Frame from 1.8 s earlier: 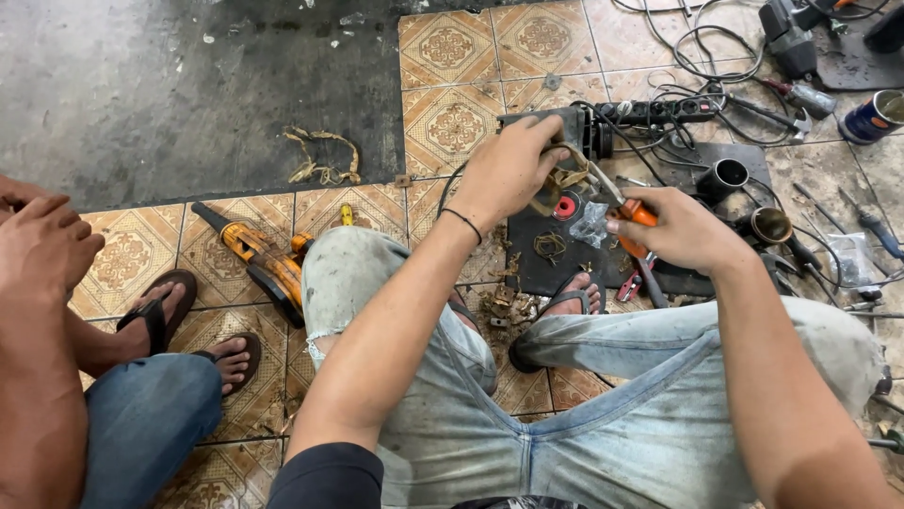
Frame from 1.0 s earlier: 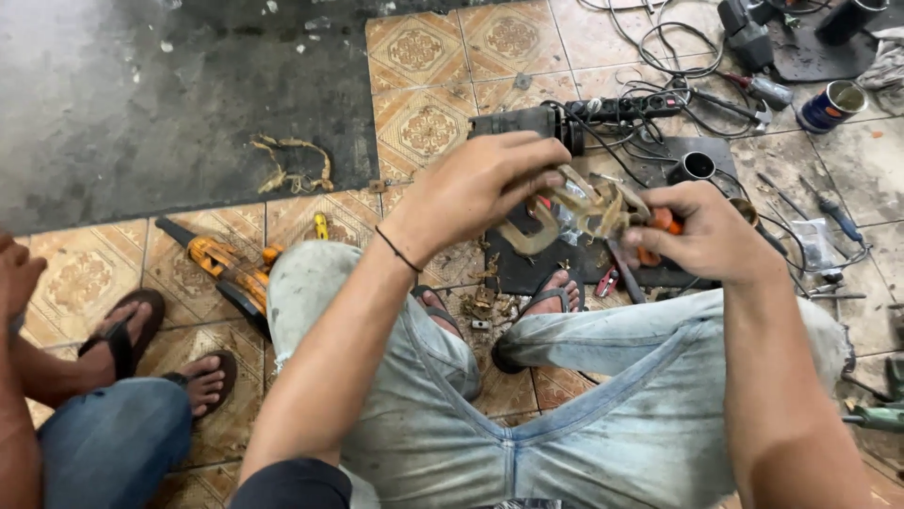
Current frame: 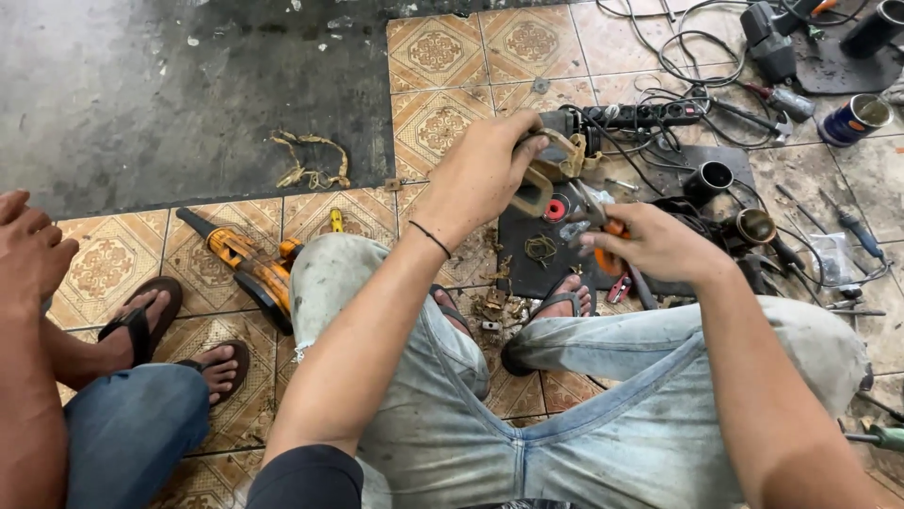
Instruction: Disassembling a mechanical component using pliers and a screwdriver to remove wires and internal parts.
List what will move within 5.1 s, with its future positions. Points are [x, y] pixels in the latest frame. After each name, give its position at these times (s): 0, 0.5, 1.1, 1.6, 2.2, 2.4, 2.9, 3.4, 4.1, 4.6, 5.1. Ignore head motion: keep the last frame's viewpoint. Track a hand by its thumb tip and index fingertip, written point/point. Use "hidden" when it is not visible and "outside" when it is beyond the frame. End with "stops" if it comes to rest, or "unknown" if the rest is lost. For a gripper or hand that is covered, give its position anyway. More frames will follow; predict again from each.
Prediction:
orange-handled pliers: [606, 228] [599, 242] [650, 235] [618, 235] [602, 225] [607, 223] [606, 231] [602, 236] stops
motor stator with tan coil loops: [544, 170] [545, 169] [537, 180] [565, 200] [559, 177] [562, 182] [566, 194] [569, 201] [563, 189] stops
left hand: [542, 143]/[545, 139] [545, 139]/[546, 135] [544, 152]/[542, 157] [566, 165]/[571, 173] [554, 149]/[565, 130] [557, 170]/[589, 126] [554, 167]/[591, 142] [563, 180]/[606, 159] [550, 167]/[576, 144] [549, 168]/[565, 141] [548, 168]/[566, 148]
right hand: [589, 244]/[604, 254] [576, 251]/[568, 256] [637, 233]/[630, 253] [602, 248]/[623, 265] [586, 240]/[607, 249] [582, 239]/[606, 250] [588, 243]/[613, 257] [586, 243]/[610, 268] [573, 232]/[579, 245] [580, 225]/[570, 250] [596, 235]/[586, 243]

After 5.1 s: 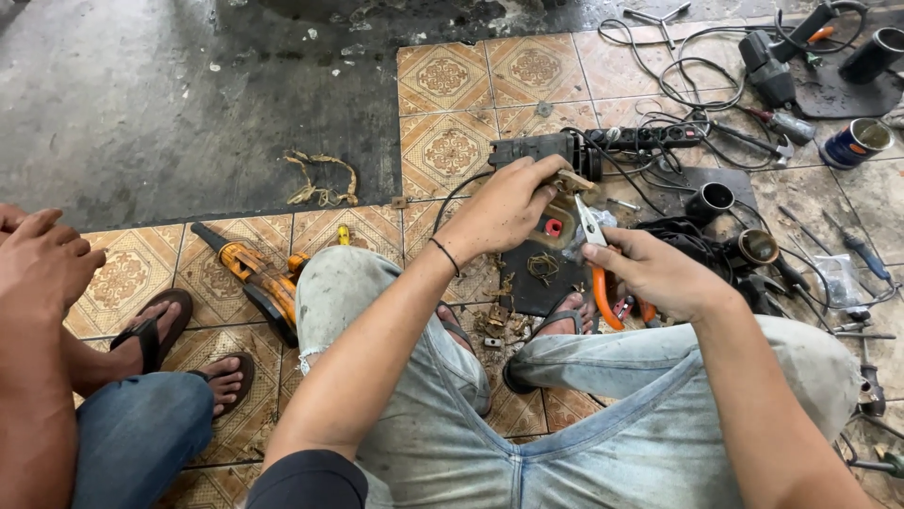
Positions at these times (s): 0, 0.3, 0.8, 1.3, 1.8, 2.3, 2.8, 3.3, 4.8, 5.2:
orange-handled pliers: [600, 252] [594, 255] [592, 253] [592, 240] [587, 234] [578, 242] [574, 239] [580, 236] stops
motor stator with tan coil loops: [559, 202] [547, 200] [534, 192] [538, 196] [539, 197] [544, 204] [548, 207] stops
left hand: [548, 183]/[565, 164] [533, 181]/[545, 157] [523, 177]/[526, 151] [525, 183]/[533, 160] [526, 180]/[530, 152] [530, 192]/[537, 170] [533, 198]/[533, 184] [552, 200]/[534, 188] [546, 195]/[526, 179] [544, 176]/[542, 176]
right hand: [596, 249]/[586, 257] [588, 257]/[587, 251] [592, 278]/[584, 242] [590, 260]/[590, 234] [582, 253]/[588, 225] [574, 258]/[590, 235] [569, 254]/[589, 233] [569, 256]/[585, 228] [569, 257]/[575, 241] [574, 251]/[584, 245]

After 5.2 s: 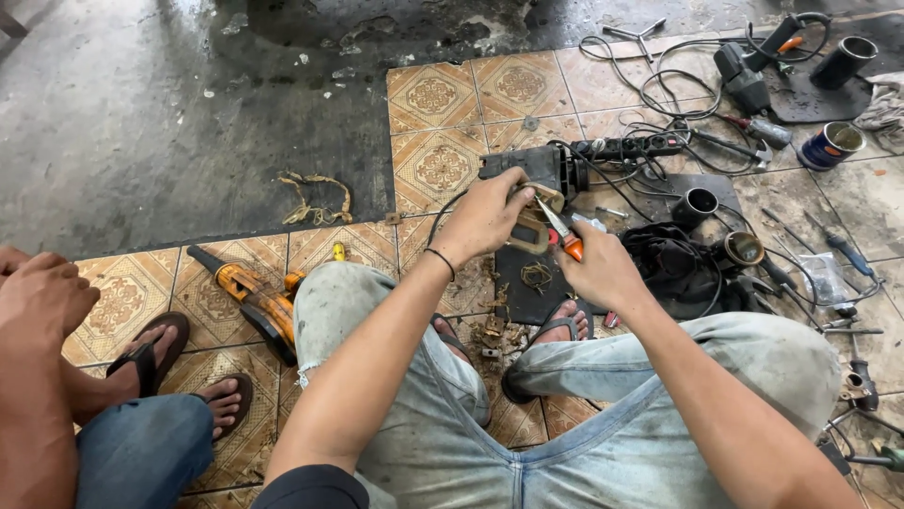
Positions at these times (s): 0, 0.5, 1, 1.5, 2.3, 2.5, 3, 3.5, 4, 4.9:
orange-handled pliers: [568, 239] [576, 244] [598, 222] [617, 236] [637, 238] [623, 243] [613, 240] [623, 243] [625, 240] [575, 246]
motor stator with tan coil loops: [534, 215] [532, 215] [527, 203] [524, 204] [537, 196] [542, 204] [540, 209] [545, 210] [522, 209] [521, 196]
left hand: [525, 185]/[524, 185] [525, 185]/[525, 186] [517, 175]/[519, 178] [516, 180]/[508, 186] [540, 180]/[534, 169] [546, 188]/[543, 177] [542, 185]/[541, 176] [548, 176]/[558, 171] [525, 178]/[521, 181] [514, 174]/[511, 171]
right hand: [558, 256]/[569, 250] [568, 257]/[578, 238] [576, 245]/[591, 237] [623, 259]/[614, 239] [652, 263]/[625, 226] [638, 270]/[608, 225] [617, 267]/[599, 245] [591, 265]/[596, 264] [618, 254]/[619, 252] [566, 268]/[576, 271]

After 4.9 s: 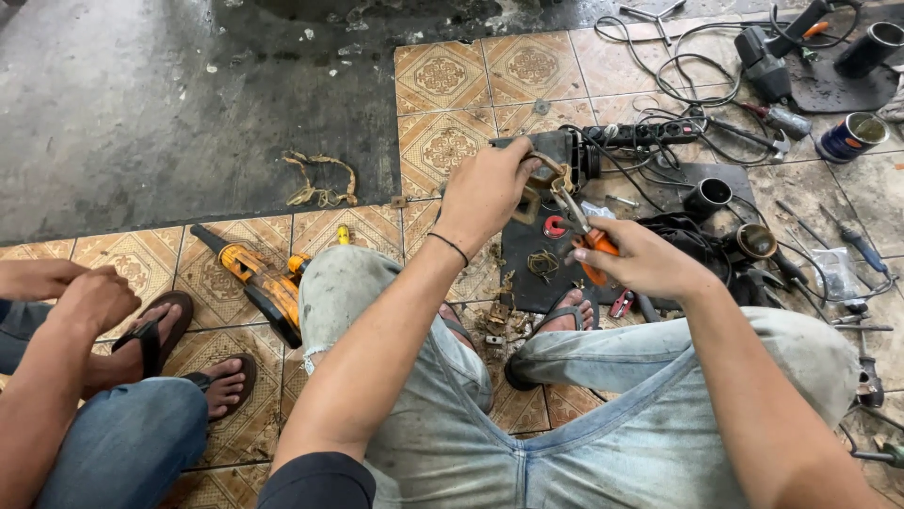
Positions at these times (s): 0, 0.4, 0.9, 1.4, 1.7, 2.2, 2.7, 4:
orange-handled pliers: [592, 238] [634, 204] [583, 265] [603, 230] [612, 222] [606, 224] [596, 226] [624, 228]
motor stator with tan coil loops: [537, 184] [535, 187] [532, 186] [535, 197] [538, 202] [531, 199] [531, 203] [548, 220]
left hand: [531, 161]/[527, 158] [531, 165]/[528, 162] [526, 163]/[522, 163] [533, 177]/[531, 174] [536, 178]/[537, 175] [529, 173]/[529, 171] [530, 176]/[532, 175] [558, 194]/[568, 187]
right hand: [581, 260]/[592, 264] [613, 223]/[614, 223] [590, 285]/[587, 286] [596, 255]/[598, 244] [604, 248]/[612, 236] [612, 246]/[598, 205] [599, 243]/[590, 203] [602, 241]/[611, 243]

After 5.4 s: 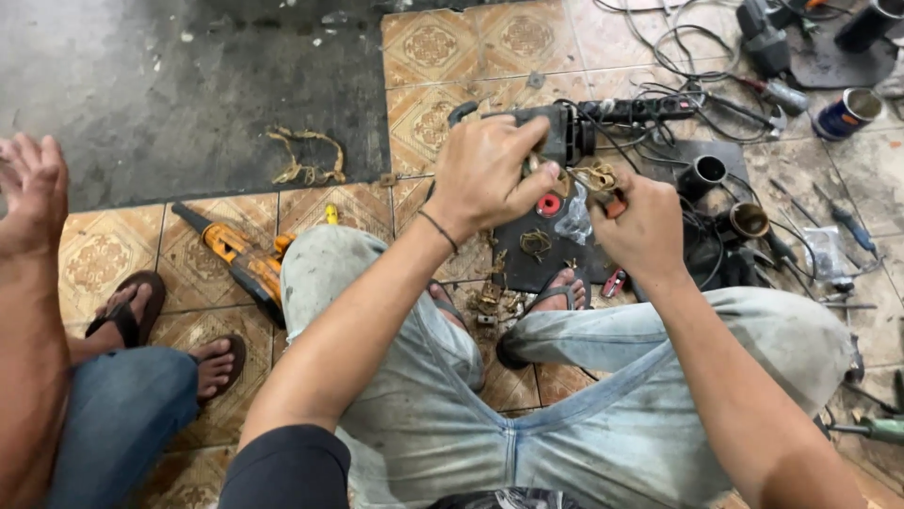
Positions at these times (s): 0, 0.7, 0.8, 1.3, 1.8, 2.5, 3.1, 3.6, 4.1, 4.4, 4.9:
orange-handled pliers: [610, 204] [606, 203] [601, 207] [577, 231] [639, 215] [594, 207] [599, 201] [600, 201] [608, 185] [589, 196] [593, 192]
motor stator with tan coil loops: [545, 175] [544, 181] [545, 187] [523, 224] [531, 207] [549, 177] [572, 188] [560, 181] [556, 163] [538, 169] [545, 174]
left hand: [559, 167]/[533, 147] [554, 181]/[530, 159] [556, 182]/[531, 165] [557, 196]/[504, 206] [549, 191]/[533, 202] [558, 156]/[534, 179] [566, 164]/[556, 195] [566, 149]/[551, 191] [557, 138]/[548, 179] [547, 134]/[530, 180] [548, 143]/[526, 188]
right hand: [592, 202]/[611, 205] [597, 206]/[607, 208] [590, 213]/[596, 204] [583, 244]/[583, 226] [642, 235]/[639, 224] [579, 229]/[600, 226] [591, 210]/[605, 218] [594, 209]/[609, 224] [602, 193]/[623, 200] [594, 213]/[610, 208] [603, 203]/[617, 179]

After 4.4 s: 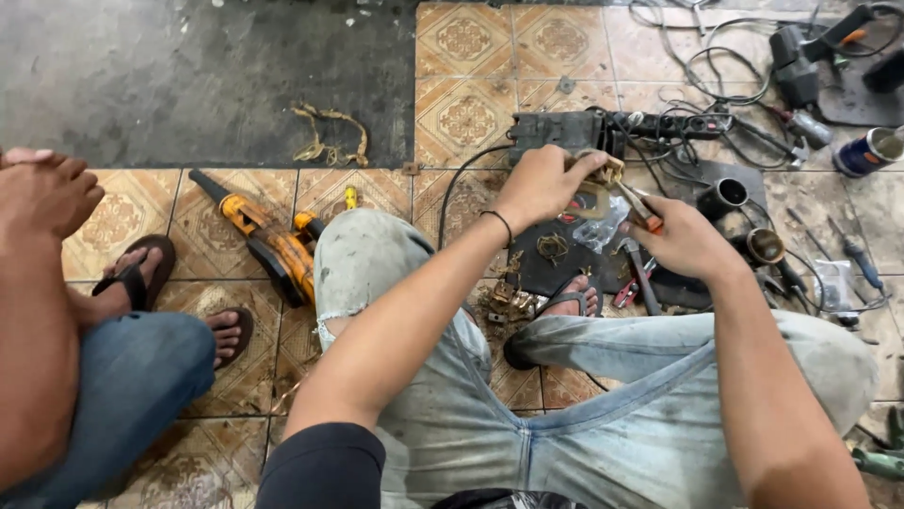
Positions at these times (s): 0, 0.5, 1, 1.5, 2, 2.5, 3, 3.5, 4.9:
orange-handled pliers: [648, 218] [644, 214] [649, 220] [706, 231] [657, 280] [612, 326] stops
motor stator with tan coil loops: [586, 185] [590, 191] [581, 182] [578, 180] [589, 191] [596, 198] [598, 177] [595, 181] [646, 222]
left hand: [603, 152]/[575, 195] [599, 161]/[567, 202] [601, 164]/[564, 189] [592, 160]/[563, 182] [611, 165]/[568, 188] [619, 180]/[575, 188] [599, 165]/[559, 175] [611, 166]/[565, 173] [659, 180]/[636, 218]
right hand: [631, 235]/[646, 232] [636, 226]/[653, 204] [620, 228]/[633, 228] [664, 242]/[686, 252] [567, 296]/[568, 299] [551, 290]/[562, 275] [604, 185]/[617, 152] [635, 194]/[616, 182] [707, 205]/[751, 248]

